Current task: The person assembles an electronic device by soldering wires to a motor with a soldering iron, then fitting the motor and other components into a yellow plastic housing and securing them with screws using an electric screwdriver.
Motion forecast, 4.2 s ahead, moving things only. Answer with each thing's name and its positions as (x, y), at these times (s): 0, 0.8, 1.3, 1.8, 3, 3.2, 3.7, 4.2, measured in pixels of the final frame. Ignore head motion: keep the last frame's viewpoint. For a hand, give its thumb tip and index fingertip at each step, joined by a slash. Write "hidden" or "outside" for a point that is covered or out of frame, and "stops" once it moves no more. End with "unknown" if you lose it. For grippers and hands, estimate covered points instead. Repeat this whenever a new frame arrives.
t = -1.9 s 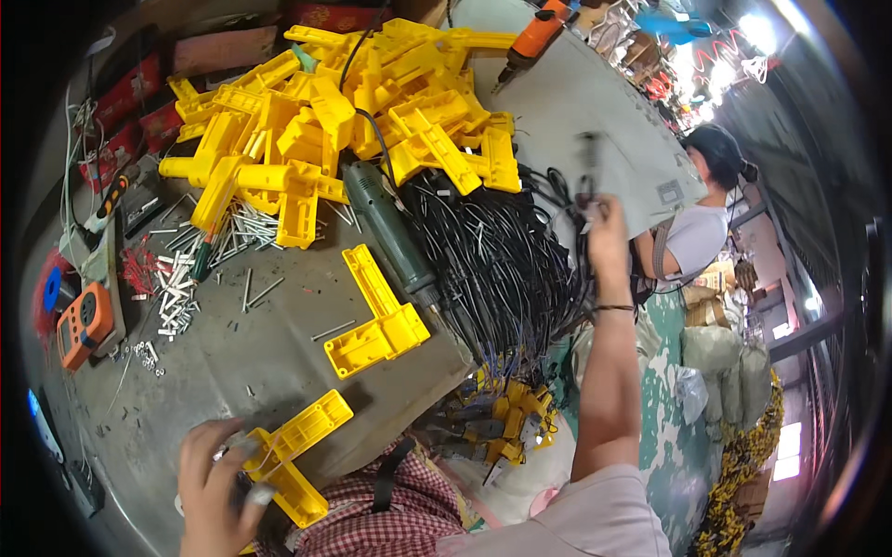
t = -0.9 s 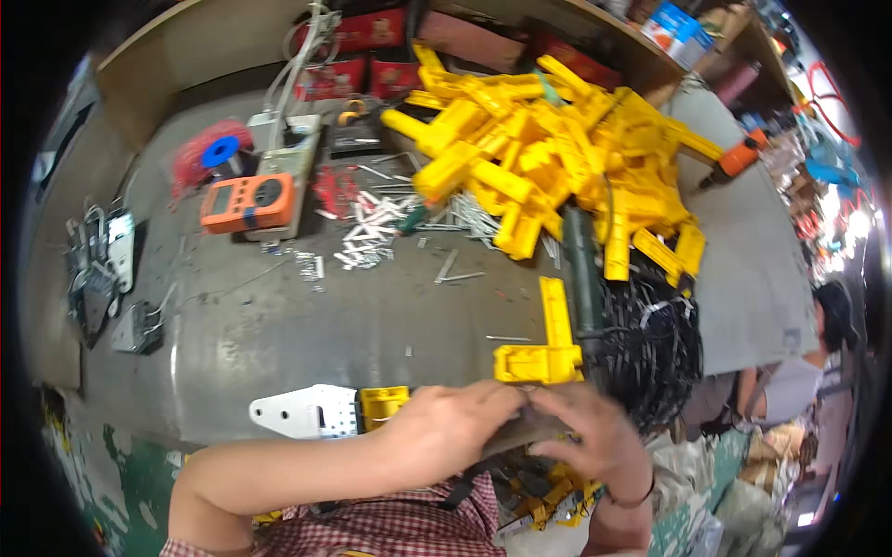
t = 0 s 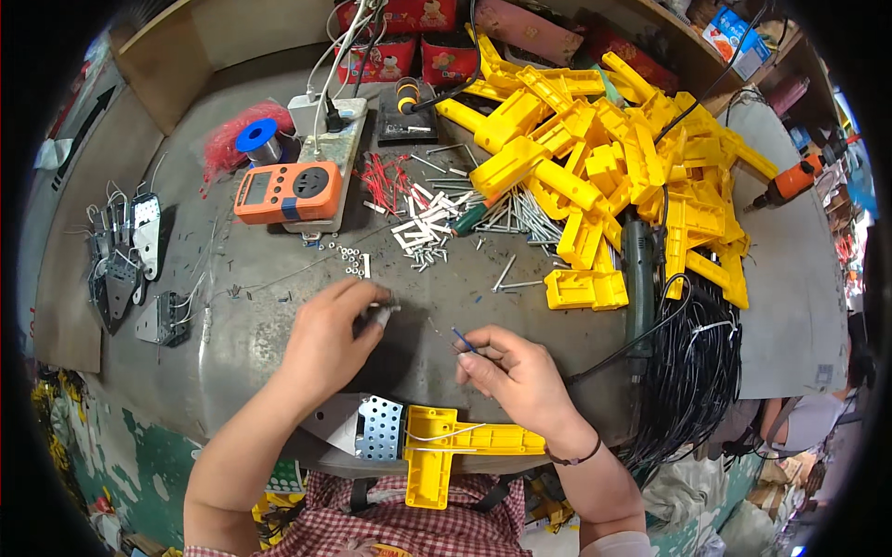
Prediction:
black power cord: (574, 376) (561, 382) (537, 379) (566, 391) (560, 380) (559, 385) (568, 384) (548, 385)
white insulating sleeve: (382, 315) (422, 375) (434, 371) (444, 367) (434, 400) hidden hidden hidden
white insulating sleeve: hidden hidden hidden hidden (424, 380) (434, 392) (441, 386) (417, 410)
left hand: (373, 322)/(377, 302) (411, 385)/(408, 363) (407, 374)/(414, 348) (366, 308)/(364, 280) (417, 387)/(410, 366) (423, 400)/(425, 381) (412, 404)/(415, 382) (324, 396)/(348, 382)
right hand: (462, 357)/(457, 347) (442, 386)/(441, 365) (435, 392)/(429, 339) (458, 355)/(458, 348) (450, 391)/(452, 382) (446, 399)/(451, 394) (461, 398)/(458, 364) (431, 415)/(436, 402)

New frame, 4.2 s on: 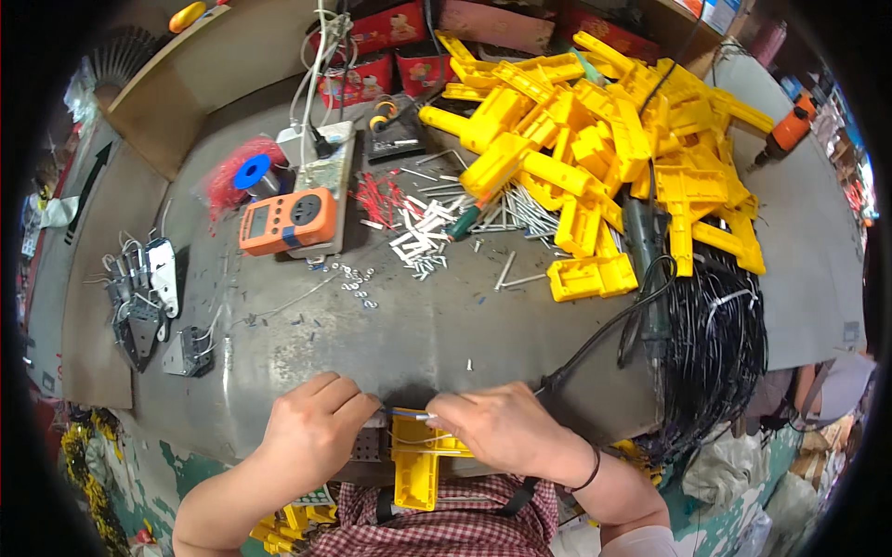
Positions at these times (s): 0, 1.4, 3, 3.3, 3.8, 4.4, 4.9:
black power cord: (555, 380) (567, 358) (559, 377) (559, 372) (550, 373) (555, 366) (555, 375)
thin red wire: hidden (427, 344) (444, 407) (445, 405) (439, 415) (421, 418) (379, 408)
left hand: (338, 411)/(359, 395) (409, 339)/(409, 324) (431, 425)/(422, 411) (424, 424)/(421, 406) (423, 430)/(417, 416) (423, 429)/(417, 407) (409, 401)/(402, 387)
right hand: (441, 420)/(445, 407) (448, 336)/(453, 331) (456, 407)/(456, 397) (454, 417)/(456, 396) (454, 415)/(456, 400) (464, 418)/(452, 404) (447, 385)/(455, 375)

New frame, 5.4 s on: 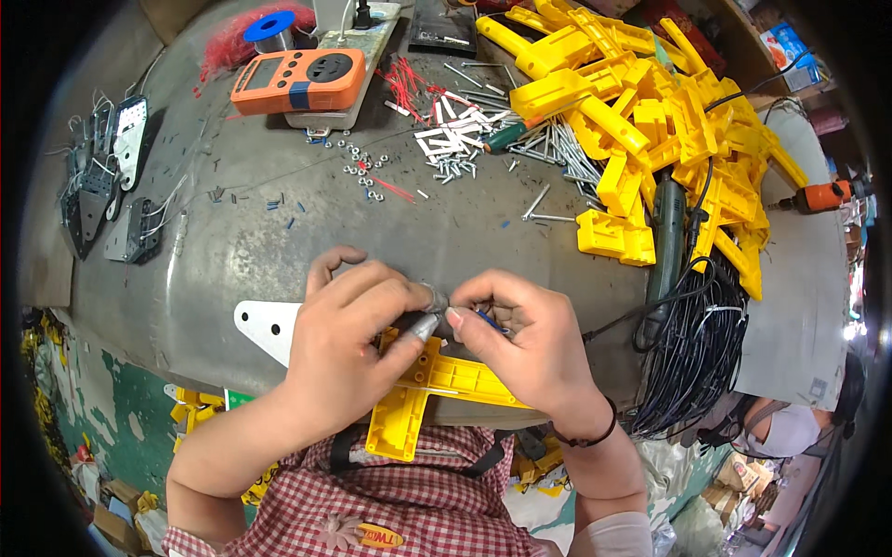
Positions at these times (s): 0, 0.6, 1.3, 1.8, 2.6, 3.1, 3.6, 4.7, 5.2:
black power cord: (590, 336) (588, 334) (582, 310) (578, 315) (583, 332) (574, 336) (601, 329) (601, 329) (611, 329)
thin red wire: (376, 340) (385, 359) (368, 305) (363, 338) (375, 288) (351, 274) (424, 357) (440, 355) (447, 358)
left hand: (403, 332)/(412, 305) (409, 326)/(421, 284) (412, 303)/(386, 231) (399, 305)/(385, 238) (330, 325)/(346, 287) (348, 294)/(353, 272) (388, 360)/(410, 335) (404, 365)/(420, 341) (419, 371)/(426, 353)
right hand: (452, 320)/(458, 306) (456, 338)/(465, 320) (441, 307)/(444, 279) (438, 296)/(441, 286) (437, 278)/(440, 268) (441, 325)/(438, 312) (490, 309)/(511, 259) (466, 372)/(474, 354) (462, 309)/(461, 299)

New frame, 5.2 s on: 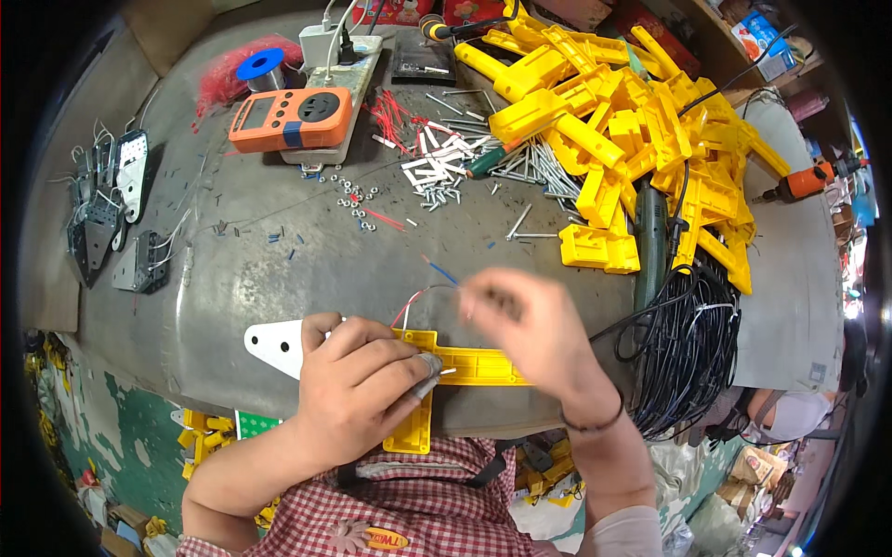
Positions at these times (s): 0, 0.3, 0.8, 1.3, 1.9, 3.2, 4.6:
black power cord: (594, 337) (604, 334) (577, 357) (580, 357) (580, 358) (565, 366) (565, 366)
black and yellow soldering iron: (445, 31) (445, 31) (445, 31) (445, 31) (445, 31) (445, 31) (508, 52)
thin red wire: (440, 373) (438, 353) hidden hidden hidden hidden hidden
strand of solder wire: hidden hidden hidden hidden (292, 201) (292, 201) (425, 304)
left hand: (416, 386)/(420, 369) (412, 375)/(417, 349) (412, 373)/(420, 346) (417, 373)/(438, 349) (408, 362)/(407, 280) (422, 360)/(431, 344) (390, 314)/(401, 289)
right hand: (452, 328)/(451, 319) (460, 292)/(456, 276) (452, 359)/(452, 345) (450, 358)/(445, 349) (460, 352)/(453, 332) (461, 231)/(464, 226) (490, 56)/(503, 33)

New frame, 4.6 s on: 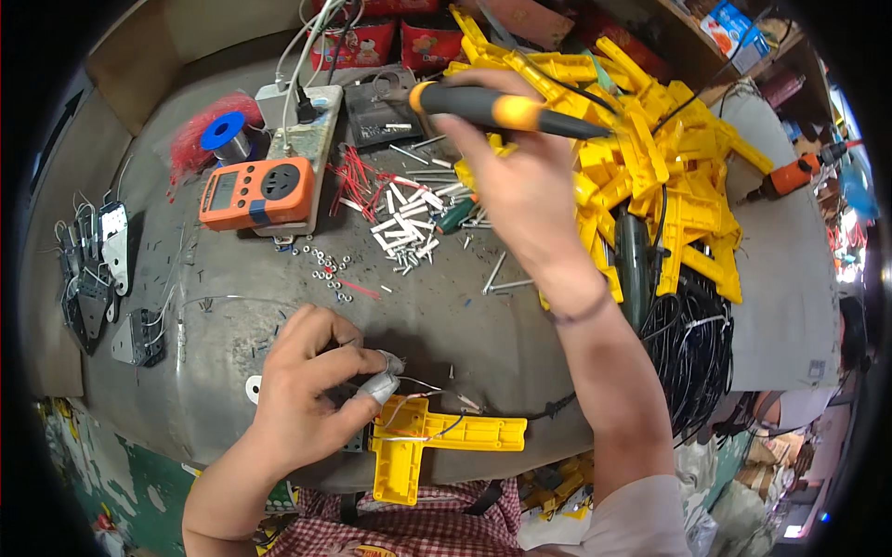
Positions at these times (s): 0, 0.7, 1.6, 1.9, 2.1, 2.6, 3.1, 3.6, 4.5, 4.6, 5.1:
yellow housing with metal plate: (401, 432) (401, 432) (401, 432) (401, 432) (401, 432) (401, 432) (401, 432) (402, 445) (434, 469) (380, 464) (378, 466)
black power cord: (552, 408) (552, 408) (552, 408) (552, 408) (552, 408) (552, 408) (552, 408) (552, 408) (586, 404) (566, 417) (548, 409)
black and yellow soldering iron: (467, 104) (531, 245) (526, 240) (518, 253) (497, 268) (500, 268) (575, 206) (438, 93) (412, 107) stops
white insulating sleeve: (470, 402) (470, 402) (470, 402) (470, 402) (470, 402) (470, 402) (470, 402) (470, 402) (422, 434) (416, 438) (419, 422)
strand of solder wire: (407, 379) (389, 382) (400, 377) (406, 423) (411, 430) (416, 429) (264, 266) (249, 270) stops
left hand: (376, 387)/(383, 365) (358, 398)/(365, 370) (370, 392)/(376, 367) (375, 428)/(378, 402) (381, 442)/(385, 415) (386, 448)/(392, 421) (326, 329)/(326, 309) (368, 473)/(368, 386) (414, 463)/(428, 440) (369, 452)/(364, 407) (383, 440)/(379, 418)
right hand: (446, 117)/(457, 88) (561, 204)/(528, 187) (551, 199)/(531, 197) (545, 202)/(515, 212) (513, 216)/(488, 234) (514, 220)/(491, 231) (611, 181)/(577, 181) (414, 109)/(432, 79) (495, 445)/(485, 425) (453, 454)/(446, 432) (437, 427)/(433, 414)

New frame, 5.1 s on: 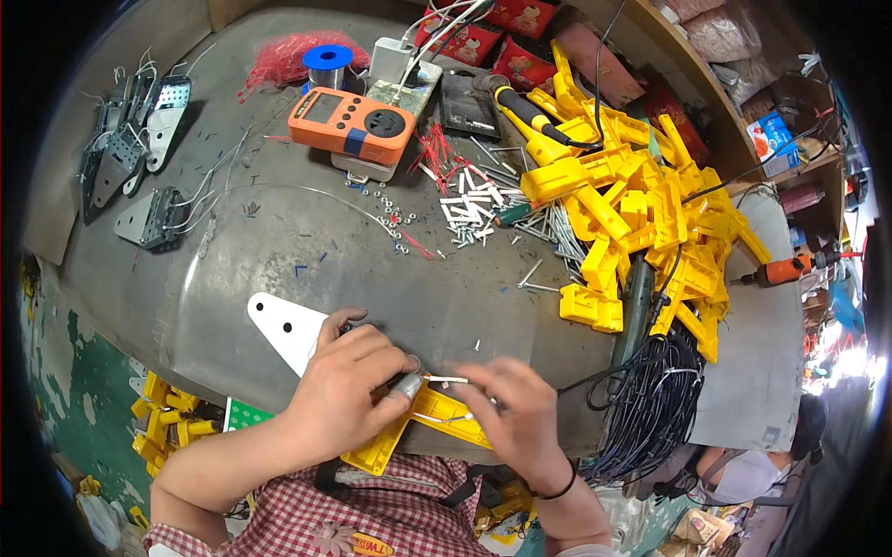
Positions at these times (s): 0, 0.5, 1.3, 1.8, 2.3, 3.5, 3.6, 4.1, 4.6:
yellow housing with metal plate: (397, 414) (409, 398) (414, 398) (397, 399) (392, 392) (426, 387) (426, 387) (426, 387) (432, 358)
black power cord: (563, 390) (571, 395) (564, 401) (564, 401) (564, 401) (564, 401) (564, 401) (553, 401) (518, 396)
green-handled screwdriver: (514, 213) (514, 213) (514, 213) (561, 282) (535, 426) hidden hidden (511, 161) (511, 161)
white insulating sleeve: (446, 379) (446, 335) stops
white insulating sleeve: (460, 416) (457, 404) (452, 399) (452, 399) (452, 399) hidden hidden hidden hidden
left hand: (399, 392)/(405, 368) (417, 419)/(420, 397) (402, 410)/(403, 401) (375, 398)/(399, 386) (374, 441)/(395, 413) (537, 477)/(539, 442) (528, 431)/(522, 377) (433, 386)/(455, 338) (379, 419)/(446, 385)
right hand: (457, 389)/(457, 375) (469, 412)/(464, 389) (479, 280)/(486, 269) (544, 293)/(537, 283) (573, 411)/(515, 451) (452, 390)/(437, 419) (478, 346)/(458, 397) (534, 422)/(552, 391) (507, 410)/(513, 392)

